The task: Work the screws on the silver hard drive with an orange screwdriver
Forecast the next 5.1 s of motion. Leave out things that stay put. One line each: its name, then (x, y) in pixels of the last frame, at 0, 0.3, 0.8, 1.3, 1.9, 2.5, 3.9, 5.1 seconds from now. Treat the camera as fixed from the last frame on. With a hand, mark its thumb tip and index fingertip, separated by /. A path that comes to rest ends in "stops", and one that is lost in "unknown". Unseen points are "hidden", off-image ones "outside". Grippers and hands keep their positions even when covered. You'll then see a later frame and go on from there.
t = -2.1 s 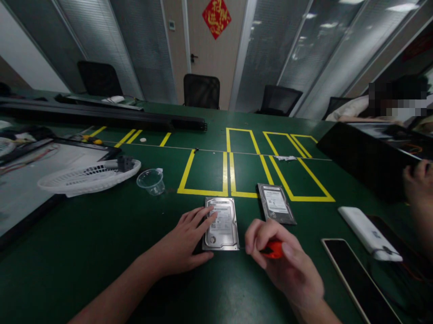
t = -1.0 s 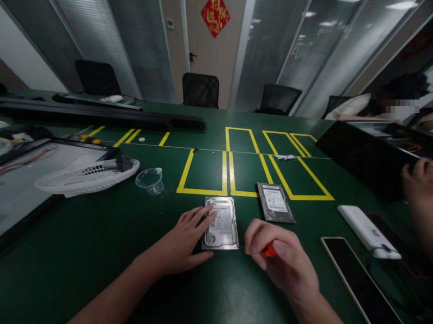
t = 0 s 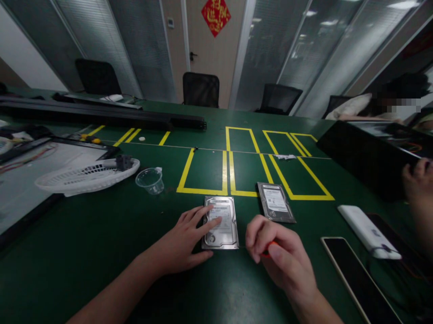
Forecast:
right hand: (270, 245)/(258, 258) (260, 250)/(261, 249) (266, 256)/(256, 256) (273, 247)/(260, 253) (262, 248)/(261, 244) (265, 252)/(259, 253) (267, 244)/(259, 247) (270, 237)/(262, 244)

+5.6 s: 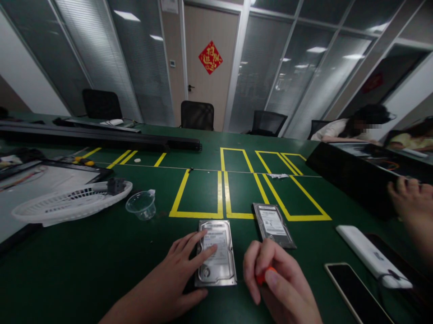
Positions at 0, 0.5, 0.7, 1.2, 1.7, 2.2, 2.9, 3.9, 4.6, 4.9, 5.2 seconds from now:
orange-handled screwdriver: (265, 275) (267, 274) (267, 280) (266, 279) (266, 277) (265, 278) (265, 280) (266, 282) (266, 283) (266, 286) (262, 283)
right hand: (267, 272)/(260, 278) (275, 266)/(253, 288) (268, 279)/(258, 285) (273, 270)/(252, 293) (266, 272)/(256, 280) (263, 275)/(259, 275) (261, 279)/(261, 278) (274, 272)/(252, 292) (271, 275)/(251, 296) (259, 291)/(259, 290) (268, 283)/(253, 286)

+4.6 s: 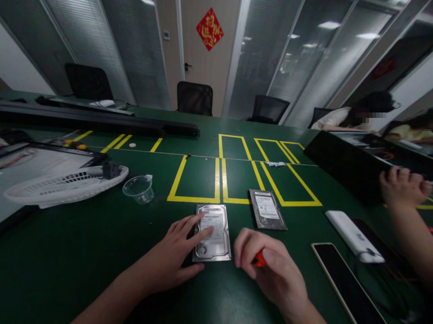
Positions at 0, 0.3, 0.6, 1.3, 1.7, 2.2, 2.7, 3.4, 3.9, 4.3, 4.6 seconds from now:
right hand: (264, 252)/(244, 270) (252, 266)/(251, 265) (260, 259)/(246, 261) (262, 259)/(251, 259) (257, 266)/(254, 265) (263, 251)/(244, 270) (253, 263)/(250, 260) (250, 262)/(250, 263) (257, 261)/(247, 265) (260, 252)/(247, 262) (257, 260)/(251, 258)

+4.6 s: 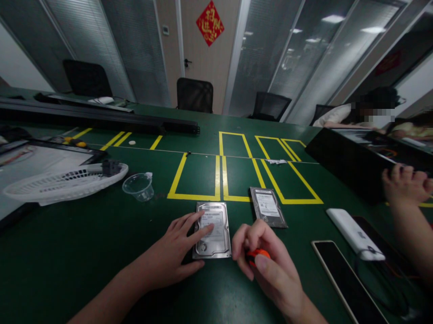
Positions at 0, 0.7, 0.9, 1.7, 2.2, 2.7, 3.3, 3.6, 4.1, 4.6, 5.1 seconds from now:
right hand: (257, 258)/(251, 255) (253, 269)/(253, 260) (254, 268)/(248, 261) (254, 264)/(246, 263) (257, 263)/(249, 260) (262, 252)/(243, 273) (265, 247)/(247, 255) (261, 248)/(247, 266) (269, 242)/(250, 254) (256, 252)/(255, 247) (257, 254)/(253, 254)

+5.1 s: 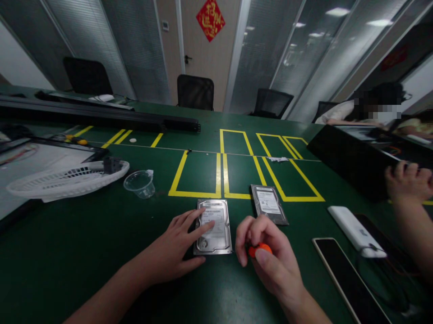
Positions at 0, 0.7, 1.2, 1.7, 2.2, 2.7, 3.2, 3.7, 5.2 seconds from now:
right hand: (258, 250)/(254, 250) (255, 252)/(254, 250) (263, 255)/(249, 259) (259, 254)/(246, 274) (261, 249)/(254, 246) (252, 252)/(257, 255) (264, 246)/(250, 274) (264, 248)/(255, 255) (256, 262)/(255, 256)

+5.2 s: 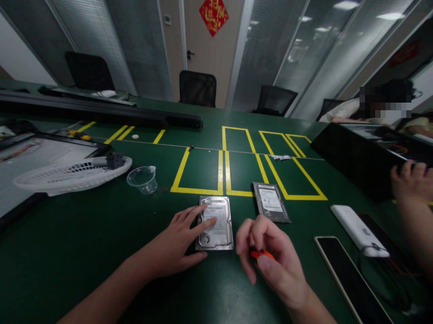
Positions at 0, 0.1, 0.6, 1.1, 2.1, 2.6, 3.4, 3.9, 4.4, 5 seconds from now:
orange-handled screwdriver: (260, 255) (261, 254) (262, 248) (263, 244) (261, 256) (267, 245) (265, 247) (269, 248) (263, 258) (267, 249)
right hand: (259, 258)/(258, 252) (259, 256)/(257, 253) (266, 243)/(256, 251) (273, 233)/(249, 253) (262, 252)/(254, 259) (276, 235)/(255, 253) (276, 236)/(253, 250) (256, 243)/(263, 244) (261, 249)/(253, 264) (275, 240)/(254, 265)

